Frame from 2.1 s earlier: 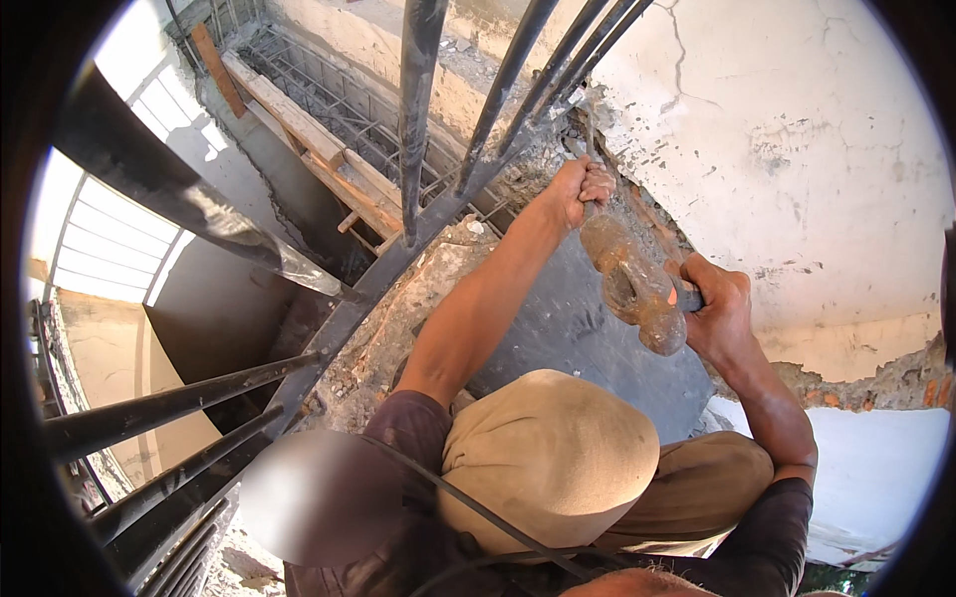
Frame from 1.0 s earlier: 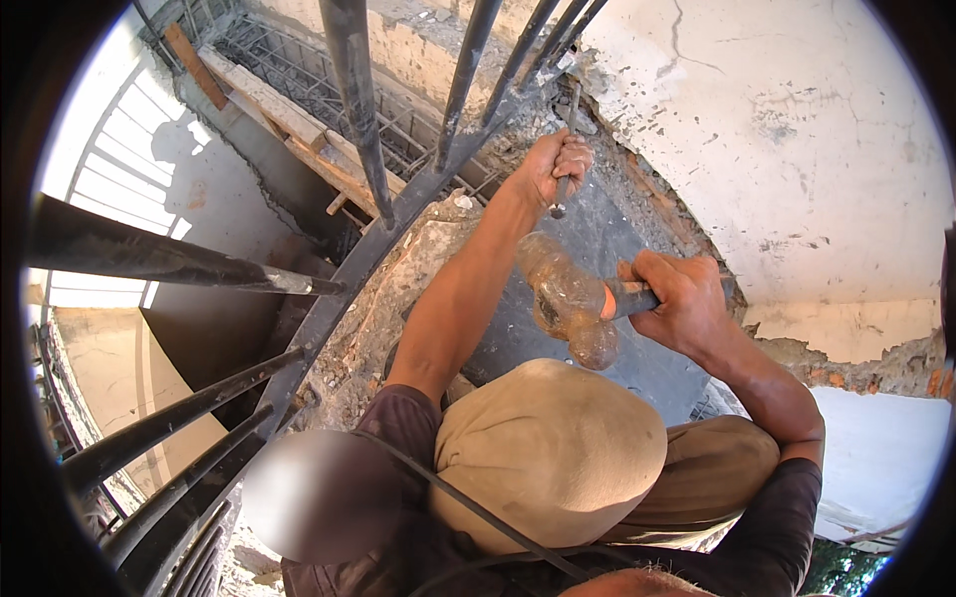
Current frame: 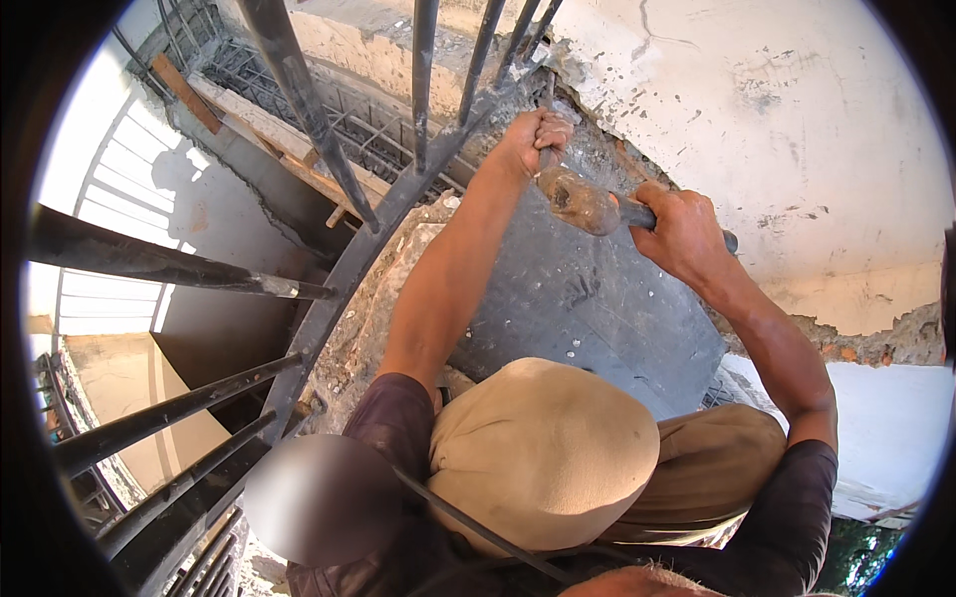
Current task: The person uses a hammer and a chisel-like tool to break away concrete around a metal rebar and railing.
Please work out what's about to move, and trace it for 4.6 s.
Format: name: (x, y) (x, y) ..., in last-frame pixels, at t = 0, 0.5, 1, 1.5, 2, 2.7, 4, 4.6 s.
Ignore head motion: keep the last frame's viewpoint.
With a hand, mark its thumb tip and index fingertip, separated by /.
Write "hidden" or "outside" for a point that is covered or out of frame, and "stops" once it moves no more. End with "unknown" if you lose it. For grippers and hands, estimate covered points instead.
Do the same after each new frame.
ball-peen hammer with black and orange handle: (617, 210) (610, 265) (641, 243) (644, 240) (684, 265) (611, 234) (614, 235) (666, 340)
long steel chisel rod: (547, 127) (551, 132) (542, 161) (549, 138) (527, 98) (551, 123) (543, 114) (542, 111)
left hand: (552, 113)/(545, 125) (547, 104)/(542, 118) (544, 142)/(555, 160) (560, 124)/(574, 136) (545, 73)/(559, 88) (555, 102)/(569, 109) (548, 97)/(562, 106) (552, 93)/(562, 102)
right hand: (648, 226)/(646, 211) (644, 251)/(640, 237) (660, 260)/(666, 255) (658, 260)/(666, 255) (709, 267)/(720, 251) (653, 226)/(666, 210) (656, 240)/(666, 224) (668, 254)/(672, 232)

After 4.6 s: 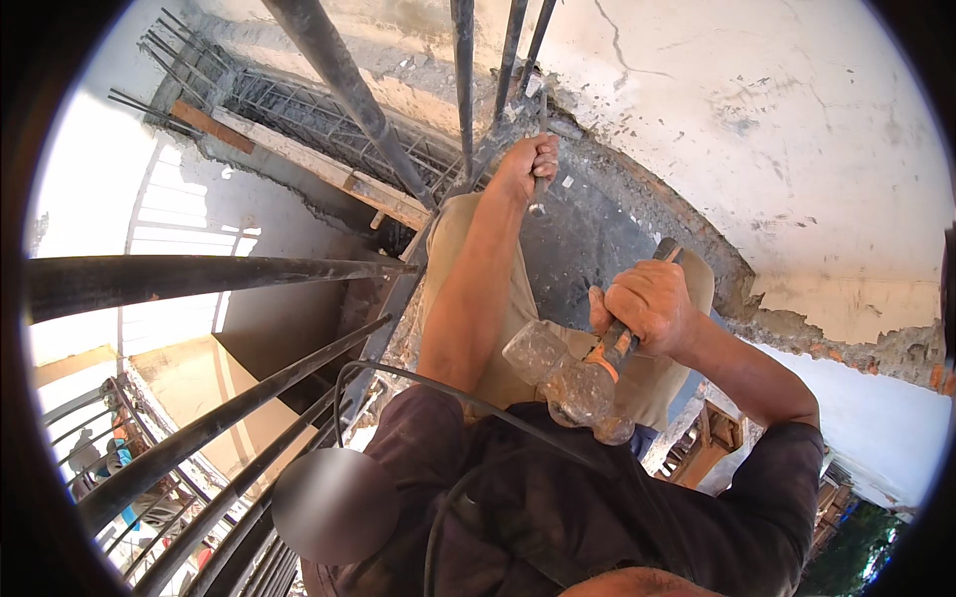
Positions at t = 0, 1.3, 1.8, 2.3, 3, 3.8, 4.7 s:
ball-peen hammer with black and orange handle: (603, 363) (610, 252) (605, 264) (624, 267) (745, 361) (723, 336) (654, 267)
long steel chisel rod: (541, 149) (553, 139) (560, 140) (569, 136) (582, 132) (577, 140) (572, 137)
left hand: (547, 134)/(558, 137) (554, 125)/(570, 127) (556, 115)/(553, 122) (571, 121)/(564, 127) (576, 109)/(581, 118) (570, 118)/(593, 121) (568, 112)/(589, 115)
right hand: (616, 299)/(615, 287) (628, 263)/(634, 254) (602, 263)/(621, 269) (604, 277)/(612, 269) (672, 277)/(667, 277) (670, 287)/(672, 324) (615, 262)/(621, 262)

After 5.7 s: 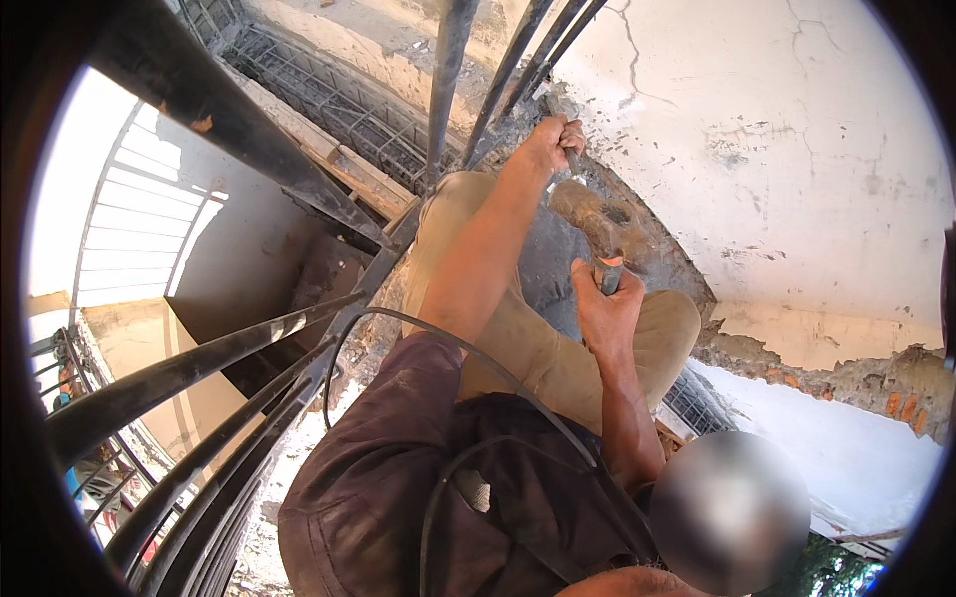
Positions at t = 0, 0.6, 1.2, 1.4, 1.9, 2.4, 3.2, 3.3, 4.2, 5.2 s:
ball-peen hammer with black and orange handle: (606, 251) (633, 345) (606, 314) (612, 340) (609, 290) (604, 328) (615, 368) (612, 370) (608, 370) (592, 394)
long steel chisel rod: (568, 140) (572, 176) (570, 166) (575, 163) (584, 164) (569, 174) (582, 195) (581, 195) (570, 188) (563, 180)
left hand: (564, 120)/(576, 127) (585, 146)/(599, 161) (582, 138)/(597, 151) (583, 133)/(600, 145) (592, 134)/(607, 145) (584, 149)/(595, 164) (589, 163)/(599, 177) (588, 164)/(599, 178) (581, 153)/(594, 170) (578, 145)/(588, 162)
right hand: (586, 263)/(591, 283) (622, 324)/(636, 322) (626, 312)/(631, 297) (627, 300)/(631, 291) (629, 293)/(646, 309) (614, 308)/(639, 324) (620, 334)/(639, 353) (619, 335)/(638, 353) (622, 322)/(646, 337) (612, 339)/(621, 338)

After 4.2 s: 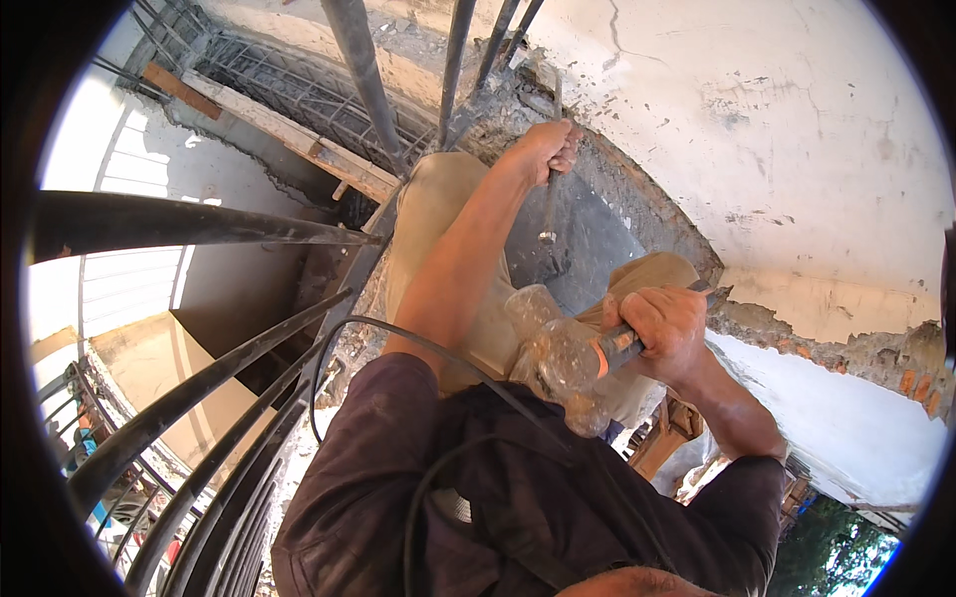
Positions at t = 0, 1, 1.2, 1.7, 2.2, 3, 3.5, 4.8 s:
ball-peen hammer with black and orange handle: (602, 357) (586, 382) (585, 294) (581, 370) (582, 390) (580, 337) (581, 344) (577, 357)
left hand: (565, 120)/(580, 137) (560, 112)/(573, 129) (560, 114)/(569, 133) (562, 118)/(569, 133) (561, 118)/(569, 131) (570, 137)/(573, 155) (573, 143)/(571, 149) (564, 137)/(567, 138)
right hand: (615, 304)/(641, 320) (606, 322)/(614, 322) (611, 279)/(625, 281) (605, 321)/(625, 324) (601, 332)/(608, 323) (606, 333)/(605, 323) (609, 338)/(607, 324) (607, 347)/(602, 333)

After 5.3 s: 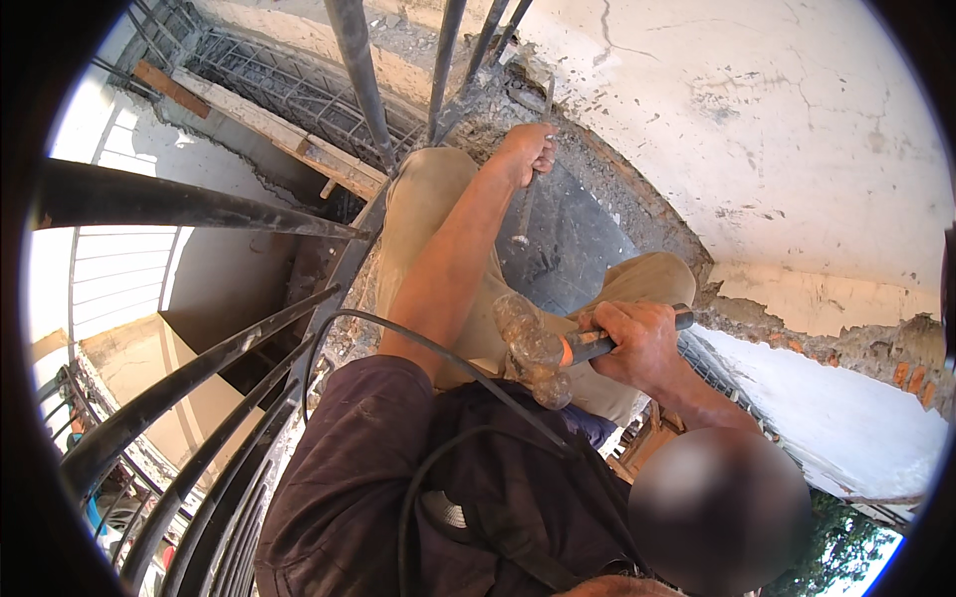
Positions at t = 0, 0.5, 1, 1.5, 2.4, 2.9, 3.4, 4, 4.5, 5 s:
ball-peen hammer with black and orange handle: (569, 349) (569, 351) (567, 352) (575, 353) (607, 271) (579, 398) (607, 344) (604, 346) (660, 331) (698, 312)
long steel chisel rod: (538, 158) (537, 158) (539, 158) (541, 159) (541, 154) (545, 152) (553, 146) (560, 149) (576, 143) (606, 140)
left hand: (552, 131)/(557, 133) (549, 132)/(556, 132) (552, 131)/(560, 134) (554, 130)/(558, 133) (553, 117)/(559, 121) (556, 119)/(560, 123) (559, 118)/(556, 119) (563, 117)/(561, 120) (576, 117)/(577, 118) (592, 118)/(594, 116)
right hand: (598, 339)/(593, 327) (591, 329)/(605, 332) (588, 328)/(604, 334) (596, 326)/(603, 322) (622, 267)/(634, 268) (595, 318)/(622, 335) (609, 293)/(628, 304) (615, 301)/(636, 320) (659, 297)/(673, 304) (677, 288)/(673, 293)

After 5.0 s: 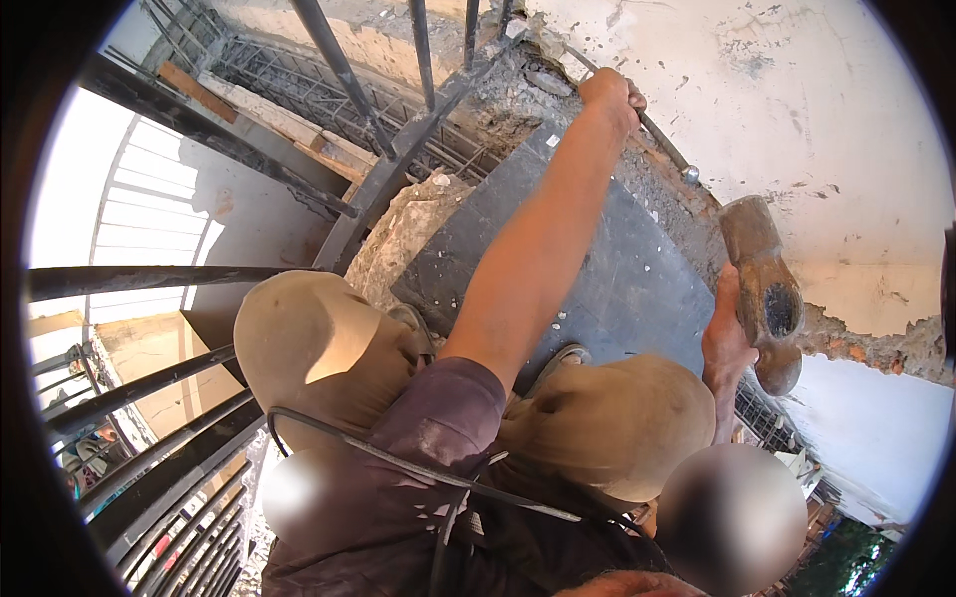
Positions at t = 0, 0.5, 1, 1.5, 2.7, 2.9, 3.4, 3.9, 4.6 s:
ball-peen hammer with black and orange handle: (760, 306) (716, 312) (767, 399) (798, 443) (705, 286) (717, 321) (744, 335) (783, 369) (761, 300)
long steel chisel rod: (635, 107) (621, 99) (620, 105) (629, 105) (633, 108) (616, 105) (625, 101) (627, 101) (671, 104)
left hand: (616, 84)/(617, 79) (606, 74)/(605, 72) (603, 80)/(604, 76) (610, 78)/(611, 74) (613, 74)/(610, 71) (601, 77)/(598, 77) (605, 73)/(605, 72) (607, 76)/(610, 69) (639, 82)/(643, 84)
right hand: (733, 274)/(728, 282) (680, 276)/(671, 301) (729, 310)/(707, 353) (774, 351)/(742, 388) (676, 256)/(673, 289) (659, 282)/(659, 315) (692, 288)/(684, 324) (717, 299)/(711, 336) (716, 281)/(720, 300)

